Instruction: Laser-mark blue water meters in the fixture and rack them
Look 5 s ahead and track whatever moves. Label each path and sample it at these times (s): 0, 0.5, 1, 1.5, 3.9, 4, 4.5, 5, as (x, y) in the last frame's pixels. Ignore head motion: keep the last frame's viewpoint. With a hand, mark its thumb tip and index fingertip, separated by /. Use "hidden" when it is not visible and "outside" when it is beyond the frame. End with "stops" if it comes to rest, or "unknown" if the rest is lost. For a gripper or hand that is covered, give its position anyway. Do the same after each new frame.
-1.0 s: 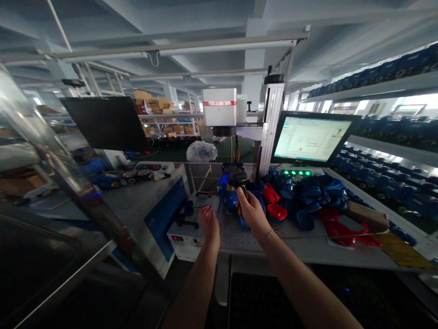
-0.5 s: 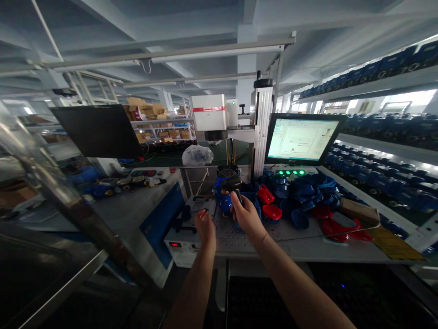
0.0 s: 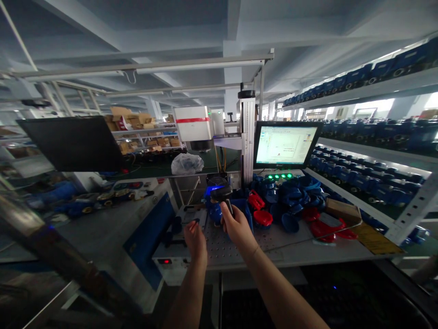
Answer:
black handheld barcode scanner: (224, 200) (224, 198) (223, 198) (223, 198) (232, 241) stops
blue water meter: (215, 208) (215, 208) (215, 208) (215, 208) (215, 208) (215, 208) (215, 208) (210, 201)
right hand: (222, 202)/(221, 214) (220, 201)/(220, 214) (219, 202)/(219, 214) (219, 202)/(219, 214) (232, 251)/(233, 249) (236, 254)/(234, 249) (231, 221)/(235, 212) (210, 203)/(225, 189)

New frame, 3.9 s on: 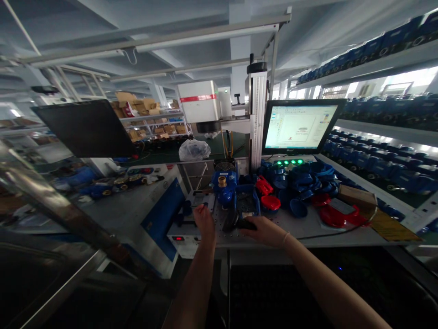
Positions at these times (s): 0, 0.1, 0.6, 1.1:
blue water meter: (225, 187) (225, 187) (225, 187) (214, 185)
right hand: (239, 232)/(241, 230) (243, 234)/(241, 230) (238, 204)/(243, 196) (217, 187)/(232, 174)

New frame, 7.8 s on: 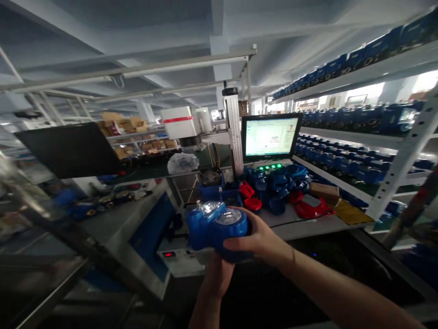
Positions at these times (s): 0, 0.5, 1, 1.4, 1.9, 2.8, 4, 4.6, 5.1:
blue water meter: (218, 228) (170, 219) (201, 192) (205, 187) (207, 188) stops
right hand: (225, 246)/(225, 212) (195, 210)/(196, 199) (208, 188)/(207, 187) (208, 185)/(208, 186) unknown

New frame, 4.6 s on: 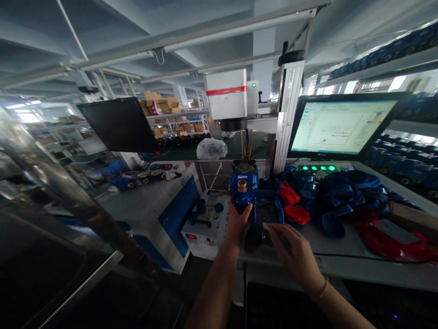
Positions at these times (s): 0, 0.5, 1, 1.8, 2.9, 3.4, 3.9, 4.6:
left hand: (250, 205)/(234, 196) (250, 205)/(233, 194) (250, 206)/(234, 193) (249, 205)/(233, 193) (221, 205)/(219, 205) (219, 207)/(219, 206) stops
right hand: (272, 232)/(267, 227) (250, 202)/(258, 185) (247, 201)/(257, 184) (247, 202)/(255, 191) unknown

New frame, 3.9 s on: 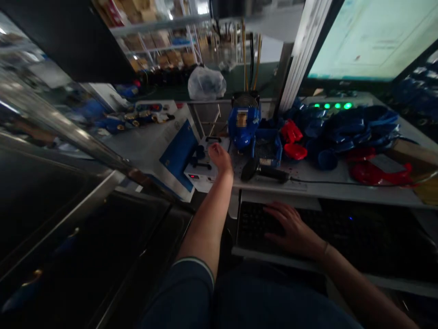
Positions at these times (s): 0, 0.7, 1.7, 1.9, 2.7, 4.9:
black handheld barcode scanner: (262, 171) (262, 171) (263, 145) (281, 102) (267, 116) (267, 117)
right hand: (268, 236)/(264, 213) (262, 228)/(260, 212) (270, 168)/(268, 156) (272, 131)/(264, 129) (267, 113)/(260, 138) (271, 121)/(258, 142)

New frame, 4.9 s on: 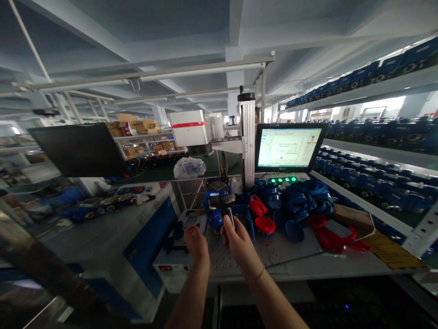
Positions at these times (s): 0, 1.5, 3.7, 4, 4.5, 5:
black handheld barcode scanner: (226, 207) (223, 197) (225, 212) stops
right hand: (225, 214)/(223, 227) (219, 199)/(220, 210) (223, 220)/(220, 227) stops

